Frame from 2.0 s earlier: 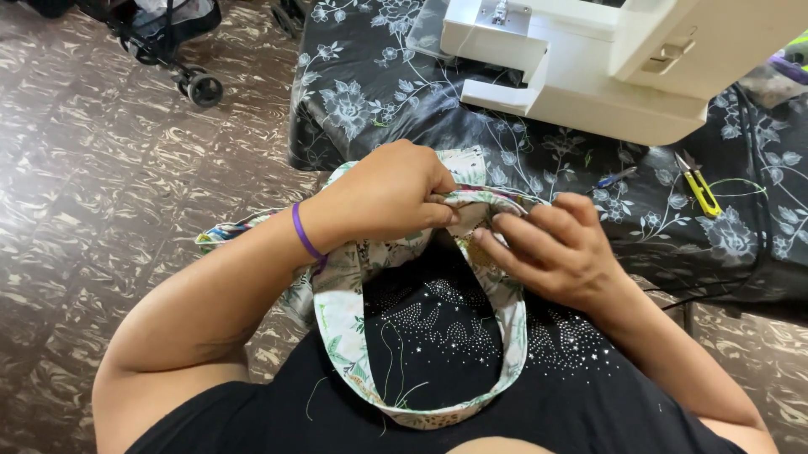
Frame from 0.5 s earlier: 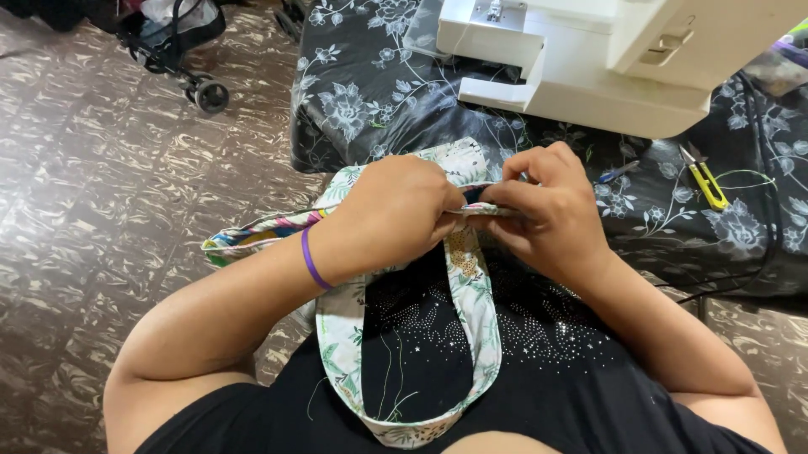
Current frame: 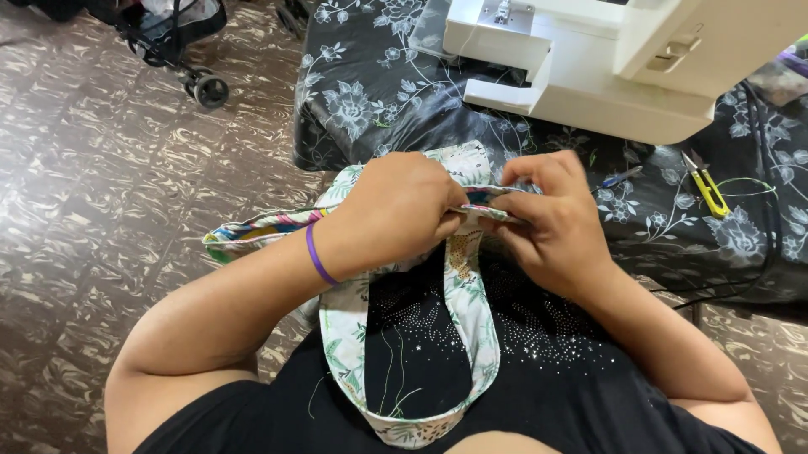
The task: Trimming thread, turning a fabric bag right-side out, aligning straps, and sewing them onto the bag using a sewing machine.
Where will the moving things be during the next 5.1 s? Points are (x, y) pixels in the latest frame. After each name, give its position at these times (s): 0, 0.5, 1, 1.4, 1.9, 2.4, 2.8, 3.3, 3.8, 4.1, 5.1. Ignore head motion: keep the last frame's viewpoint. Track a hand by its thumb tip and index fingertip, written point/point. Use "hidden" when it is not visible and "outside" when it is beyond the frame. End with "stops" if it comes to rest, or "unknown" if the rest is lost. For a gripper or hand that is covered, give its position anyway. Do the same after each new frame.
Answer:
white leaf-print fabric bag with straps: (347, 189) (371, 239) (373, 237) (326, 234) (334, 238) (334, 231) (334, 227) (334, 227) (343, 221) (351, 219) (573, 250)
left hand: (455, 214)/(440, 219) (410, 422)/(461, 398) unknown
right hand: (482, 220)/(493, 213) (498, 220)/(505, 225) (487, 244)/(497, 245) (491, 238)/(491, 235) (487, 245)/(513, 246) (498, 257)/(497, 217) (491, 226)/(500, 218) (485, 231)/(496, 219) (482, 236)/(494, 219) (490, 236)/(491, 224) (724, 232)/(700, 195)

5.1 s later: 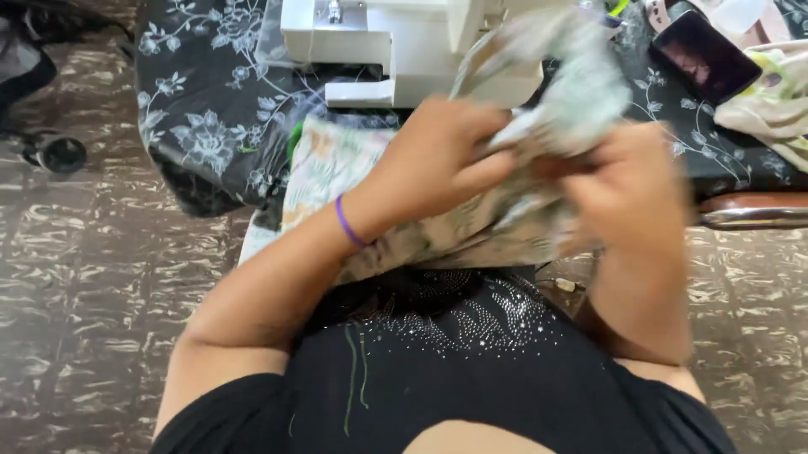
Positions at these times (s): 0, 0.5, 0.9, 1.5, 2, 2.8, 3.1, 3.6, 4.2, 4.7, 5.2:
white leaf-print fabric bag with straps: (448, 227) (323, 208) (317, 219) (319, 227) (319, 230) (315, 238) (320, 242) (337, 234) (343, 224) (349, 221) (350, 223)
left hand: (514, 161)/(485, 155) (446, 205)/(445, 204) (445, 204)/(447, 210) (444, 211)/(448, 217) (437, 220)/(446, 202) (448, 234)/(452, 209) (445, 239)/(448, 229) (448, 245)/(453, 236) (448, 223)/(447, 222) stops
right hand: (561, 176)/(535, 148) (455, 204)/(461, 184) (456, 214)/(460, 193) (455, 219)/(465, 214) (455, 215)/(463, 212) (460, 225)/(469, 217) (458, 238)/(465, 227) (461, 242)/(469, 223) (547, 146)/(557, 132) (549, 148)/(555, 150) (542, 163)/(546, 163)

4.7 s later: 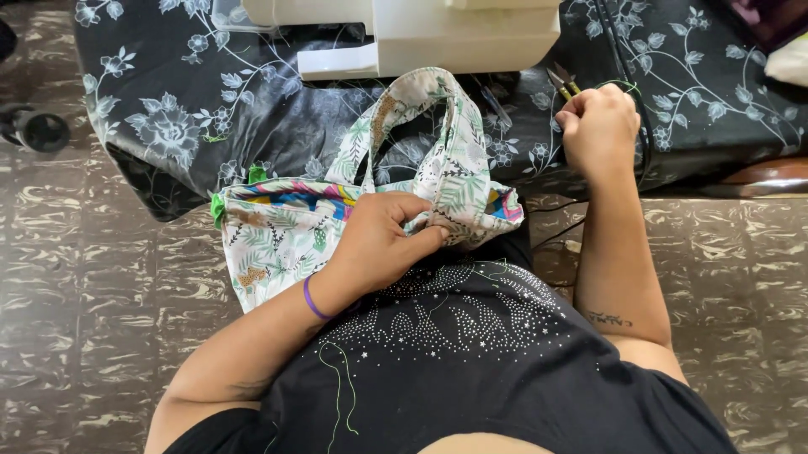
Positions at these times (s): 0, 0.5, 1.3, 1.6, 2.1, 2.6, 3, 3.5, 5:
left hand: (442, 227)/(441, 227) (444, 231)/(445, 223) (449, 227)/(448, 222) (447, 228)/(448, 225) (446, 227)/(444, 226) (444, 224)/(442, 223) (442, 220)/(444, 213) (450, 218)/(454, 204) (445, 229)/(448, 221)
right hand: (563, 117)/(569, 119) (553, 136)/(558, 136) (552, 140)/(557, 132) (553, 138)/(557, 140) (552, 145)/(555, 142) (544, 152)/(535, 149) (487, 241)/(476, 244) (477, 233)/(473, 241) (469, 213)/(472, 214)

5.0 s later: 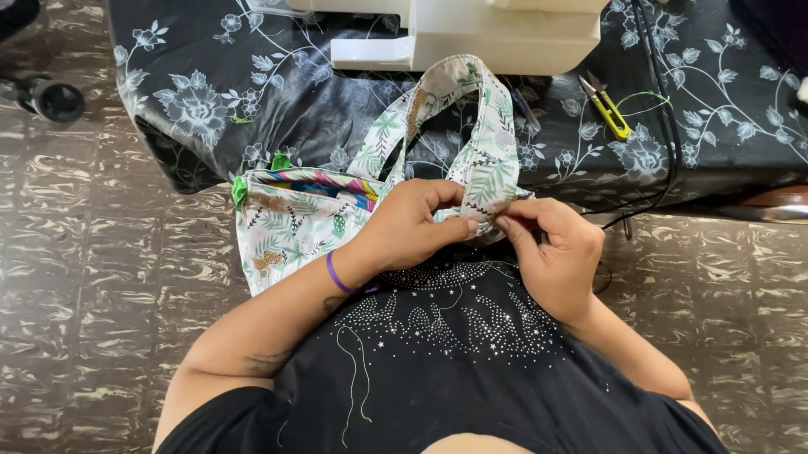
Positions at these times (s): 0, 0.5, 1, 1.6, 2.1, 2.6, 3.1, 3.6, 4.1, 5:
white leaf-print fabric bag with straps: (341, 222) (341, 220) (341, 220) (340, 222) (340, 224) (341, 222) (340, 220) (326, 218) (322, 216) (317, 221)
left hand: (470, 223)/(471, 216) (469, 218)/(467, 218) (471, 205)/(476, 204) (477, 203)/(484, 197) (466, 205)/(466, 220) (464, 200)/(457, 221) (460, 193)/(449, 216) (451, 200)/(455, 207) (449, 231)/(459, 196) (443, 239)/(462, 186)
right hand: (497, 208)/(500, 210) (499, 196)/(503, 198) (502, 188)/(513, 184) (494, 200)/(498, 192) (486, 200)/(493, 196) (485, 203)/(491, 201) (489, 205)/(503, 197) (476, 218)/(484, 196) (478, 223)/(488, 207) (463, 239)/(470, 226)

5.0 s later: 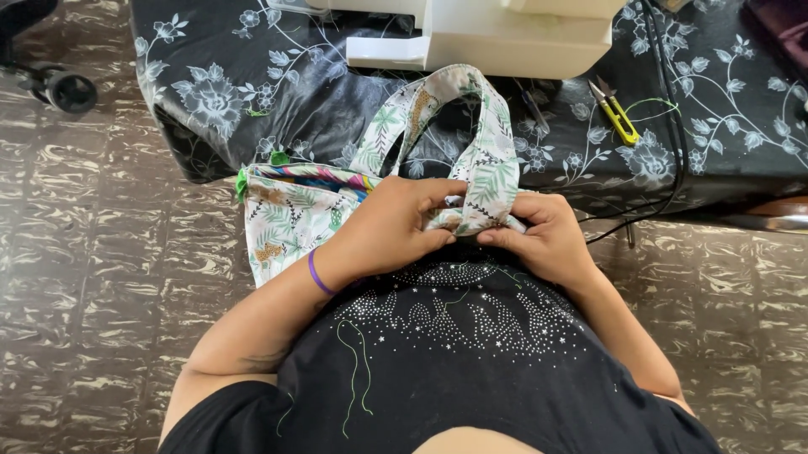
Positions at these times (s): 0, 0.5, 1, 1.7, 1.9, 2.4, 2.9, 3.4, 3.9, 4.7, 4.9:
white leaf-print fabric bag with straps: (328, 212) (326, 212) (322, 211) (460, 228) (469, 228) (469, 225) (457, 216) (393, 257) (383, 239) (318, 238) (271, 244)
left hand: (451, 234)/(472, 182) (455, 230)/(472, 186) (454, 242)/(444, 232) (458, 252)/(414, 257) (459, 243)/(412, 252) (461, 234)/(435, 233) (470, 237)/(456, 219) (454, 229)/(449, 193) (349, 204)/(344, 176) (193, 243)/(179, 241) (102, 264)/(96, 251)
right hand: (471, 234)/(478, 222) (470, 237)/(478, 221) (464, 251)/(487, 243) (507, 266)/(519, 251) (494, 272)/(503, 247) (487, 257)/(503, 245) (487, 243)/(498, 239) (487, 239)/(493, 233) (510, 246)/(506, 238) (485, 223)/(486, 212) (457, 204)/(458, 188)

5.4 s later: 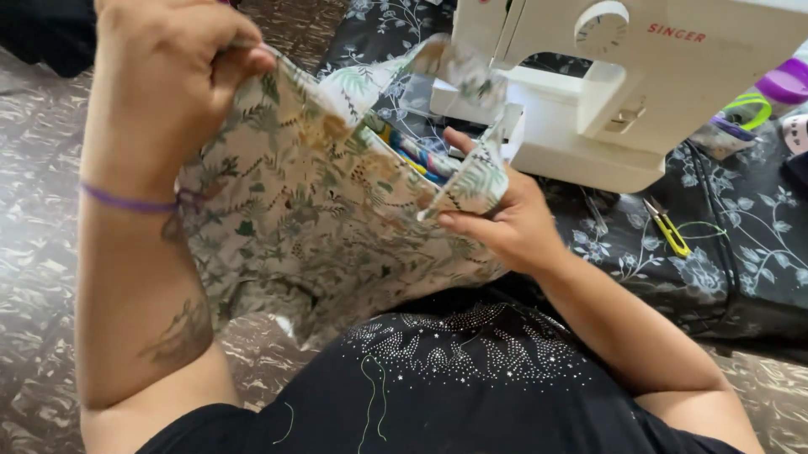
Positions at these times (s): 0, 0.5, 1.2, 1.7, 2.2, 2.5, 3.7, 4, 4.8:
white leaf-print fabric bag with straps: (335, 208) (372, 161) (376, 153) (371, 149) (366, 147) (371, 153) (381, 154) (381, 166) (369, 126)
left hand: (279, 47)/(263, 54) (363, 15)/(357, 22) (414, 72)/(387, 87) (394, 80)/(372, 83) (383, 46)/(363, 60) (419, 51)/(422, 17) (460, 70)/(450, 83) (448, 81)/(446, 88) (461, 93)/(460, 104)
right hand: (441, 221)/(436, 181) (407, 169)/(421, 131) (407, 178)/(407, 164) (398, 173)/(399, 167) (404, 155)/(411, 161) (406, 161)/(419, 166) (408, 173)/(419, 180) (408, 180)/(413, 179) (418, 147)/(426, 156)

